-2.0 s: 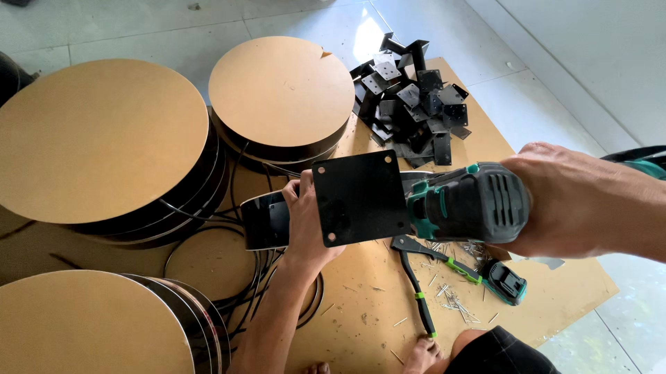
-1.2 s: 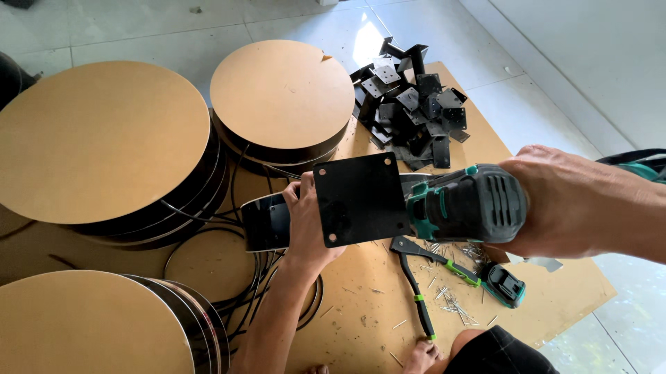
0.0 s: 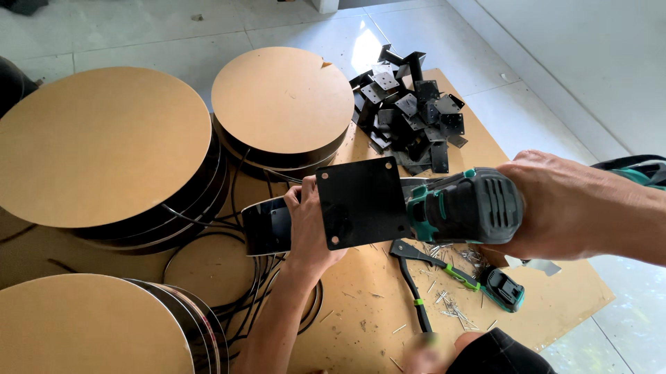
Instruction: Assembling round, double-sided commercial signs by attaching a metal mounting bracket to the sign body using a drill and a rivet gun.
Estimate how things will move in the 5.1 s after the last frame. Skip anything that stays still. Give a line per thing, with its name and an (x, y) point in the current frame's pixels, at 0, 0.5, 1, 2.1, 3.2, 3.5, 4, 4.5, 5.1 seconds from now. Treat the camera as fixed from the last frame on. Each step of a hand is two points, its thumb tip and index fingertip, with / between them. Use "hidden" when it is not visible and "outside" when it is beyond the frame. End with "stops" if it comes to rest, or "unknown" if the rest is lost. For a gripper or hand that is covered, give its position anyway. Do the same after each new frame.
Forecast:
teal and black cordless drill: (466, 208) (469, 209) (587, 181) (458, 197) stops
black metal mounting bracket with square plate: (361, 204) (366, 210) (376, 203) (324, 215) (326, 207) (330, 206) (346, 203) (326, 212) (376, 200)
round sign body with glossy black rim: (304, 221) (306, 220) (317, 214) (384, 199) (368, 209) (375, 207) (396, 204) (402, 195) (348, 209)
left hand: (335, 234)/(347, 206) (341, 230)/(350, 204) (350, 224)/(348, 209) (371, 203)/(362, 194) (344, 212)/(333, 198) (348, 210)/(339, 198) (375, 208)/(366, 199) (393, 202)/(381, 194) (367, 217)/(362, 202)
right hand: (483, 247)/(501, 237) (512, 244)/(506, 234) (554, 218)/(566, 205) (428, 208)/(434, 198) (513, 254)/(505, 255) (519, 252)/(511, 255) (529, 228)/(524, 231) (509, 218)/(512, 201) (413, 216)/(412, 218)

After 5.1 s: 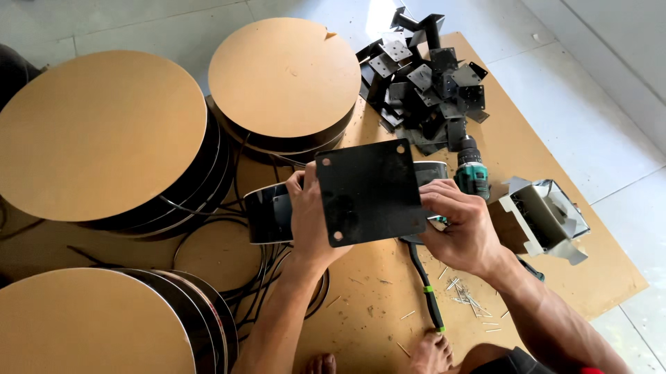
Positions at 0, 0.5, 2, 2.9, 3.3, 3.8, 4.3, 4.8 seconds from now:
black and green hand rivet gun: (419, 265) (419, 265) (419, 265) (501, 255) (501, 240) (499, 242) (504, 245) (517, 237)
black metal mounting bracket with square plate: (369, 192) (372, 188) (350, 177) (361, 171) (388, 171) (395, 172) (401, 174) (418, 173)
round sign body with glossy black rim: (338, 203) (338, 201) (353, 194) (347, 195) (328, 199) stops
left hand: (359, 211)/(353, 195) (355, 210)/(352, 196) (367, 199)/(349, 203) (365, 203)/(353, 181) (374, 203)/(355, 183) (364, 199)/(361, 175) (373, 195)/(368, 170) (382, 189)/(369, 174)
right hand: (408, 212)/(406, 215) (406, 212)/(404, 218) (412, 280)/(441, 238) (488, 276)/(501, 285) (491, 256)/(517, 268) (489, 257)/(518, 267) (499, 263)/(506, 271) (508, 256)/(527, 262)

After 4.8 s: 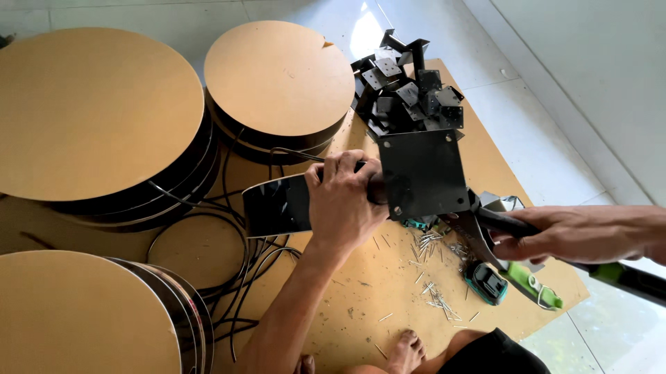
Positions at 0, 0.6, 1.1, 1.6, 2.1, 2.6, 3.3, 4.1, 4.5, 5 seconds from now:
black and green hand rivet gun: (505, 237) (496, 239) (484, 240) (478, 248) (496, 238) (484, 241) (479, 253) (485, 248) (489, 249) (515, 269)
black metal mounting bracket with square plate: (423, 175) (434, 165) (425, 161) (426, 165) (438, 166) (441, 163) (429, 178) (436, 177) (421, 175) (372, 182)
round sign body with glossy black rim: (333, 197) (335, 195) (333, 195) (334, 197) (336, 195) (334, 194) (340, 199) (335, 199) (342, 197) (354, 197)
left hand: (389, 187)/(377, 174) (404, 187)/(385, 171) (400, 185)/(384, 166) (388, 193)/(383, 173) (407, 188)/(389, 170) (406, 184)/(386, 167) (384, 199)/(383, 183) (402, 191)/(386, 172) (392, 189)/(383, 175) (360, 207)/(360, 185)
right hand: (498, 252)/(513, 259) (465, 227)/(486, 251) (455, 236)/(473, 258) (437, 254)/(464, 266) (473, 244)/(498, 254) (455, 239)/(469, 260) (444, 261)/(461, 266) (452, 261)/(470, 266) (455, 257)/(468, 260) (508, 285)/(508, 296)

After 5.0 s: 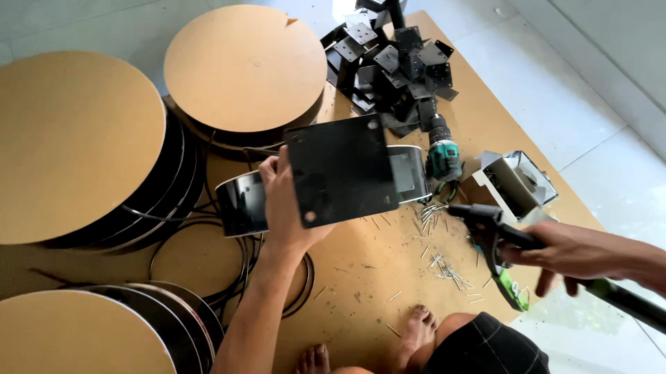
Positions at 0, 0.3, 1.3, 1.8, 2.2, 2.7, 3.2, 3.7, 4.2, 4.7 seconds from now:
teal and black cordless drill: (443, 158) (443, 158) (446, 159) (480, 153) (481, 157) (483, 164) (475, 166) (466, 159) hidden hidden
black and green hand rivet gun: (510, 241) (482, 243) (397, 263) stops
black metal mounting bracket with square plate: (341, 170) (305, 178) (294, 238) (311, 228) (347, 199) (369, 187) (379, 191) (373, 190) (371, 198) (372, 201)
round sign body with glossy black rim: (325, 190) (324, 186) (332, 204) (325, 201) (319, 199) (311, 199) (308, 203) (307, 202) (307, 205) (309, 208)
left hand: (333, 199)/(328, 177) (329, 192)/(325, 191) (345, 192)/(329, 191) (321, 185)/(321, 188) (331, 194)/(331, 176) (334, 205)/(338, 187) (341, 198)/(348, 177) (340, 215)/(339, 171) (332, 195)/(340, 196) (337, 199)/(340, 199)
right hand: (506, 256)/(510, 266) (455, 233)/(465, 251) (419, 183)/(435, 181) (446, 160)/(452, 158) unknown

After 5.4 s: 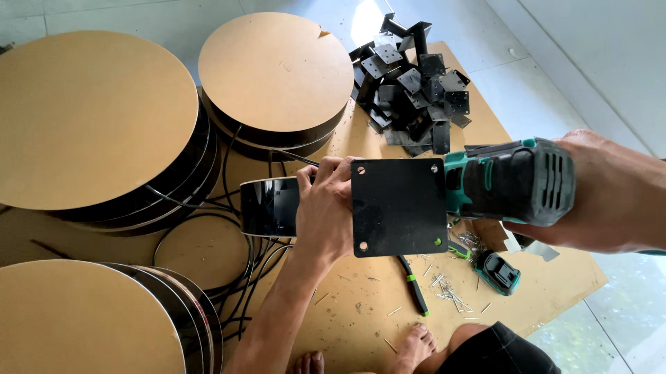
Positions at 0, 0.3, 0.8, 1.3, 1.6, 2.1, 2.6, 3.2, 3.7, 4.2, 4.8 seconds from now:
teal and black cordless drill: (510, 182) (506, 182) (498, 196) (488, 174) (485, 166) (458, 175) stops
black metal mounting bracket with square plate: (399, 207) (397, 207) (397, 223) (397, 223) (386, 233) (348, 253) (300, 213) (337, 198) (345, 195) (321, 225) (355, 240)
round sign body with glossy black rim: (338, 208) (339, 207) (340, 211) (336, 203) (345, 199) (359, 197) (398, 202) (382, 206) (393, 202) (393, 188) (361, 195)
blind rivet: hidden hidden hidden hidden hidden hidden hidden hidden hidden (451, 152) (384, 172)
left hand: (368, 203)/(367, 203) (365, 203)/(367, 201) (372, 200)/(375, 199) (369, 192)/(371, 196) (372, 197)/(366, 196) (379, 197)/(366, 198) (384, 201)/(376, 193) (353, 203)/(347, 194) (365, 197)/(359, 191) (385, 195)/(379, 186) (370, 191)/(368, 186)

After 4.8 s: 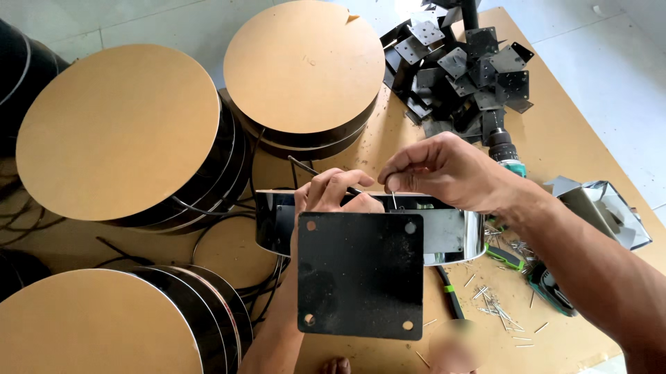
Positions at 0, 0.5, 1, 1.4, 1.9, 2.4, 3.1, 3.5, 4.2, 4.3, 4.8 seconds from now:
black and green hand rivet gun: (447, 280) (447, 280) (447, 280) (447, 280) (447, 280) (447, 280) (447, 280) (452, 283) (532, 314) (549, 307) (542, 261)
black metal mounting bracket with square plate: (360, 275) (340, 277) (318, 291) (303, 285) (364, 264) (408, 243) (395, 247) (359, 250) (387, 209) (391, 205) (434, 193)
round sign body with glossy black rim: (368, 223) (370, 224) (373, 222) (379, 220) (362, 219) (348, 217) (354, 222) (366, 220) (361, 210) (360, 212) (342, 211)
blind rivet: (394, 199) (445, 183) (498, 188) (533, 157) hidden hidden hidden hidden hidden hidden hidden
left hand: (381, 217)/(376, 214) (374, 217)/(372, 220) (382, 230)/(369, 223) (379, 231)/(371, 220) (380, 210)/(380, 207) (376, 206)/(374, 211) (373, 205)/(379, 209) (378, 202)/(380, 202) (365, 202)/(368, 193) (364, 205)/(370, 193) (399, 208)/(391, 183)
right hand: (385, 186)/(378, 186) (441, 166)/(443, 179) (500, 175)/(494, 190) (548, 160)/(542, 159) (433, 217)/(424, 210) (428, 221)/(422, 226) (486, 274)/(477, 274) (428, 275)/(452, 250) (543, 336)/(505, 299) (552, 336)/(523, 306) (522, 256)/(519, 272)

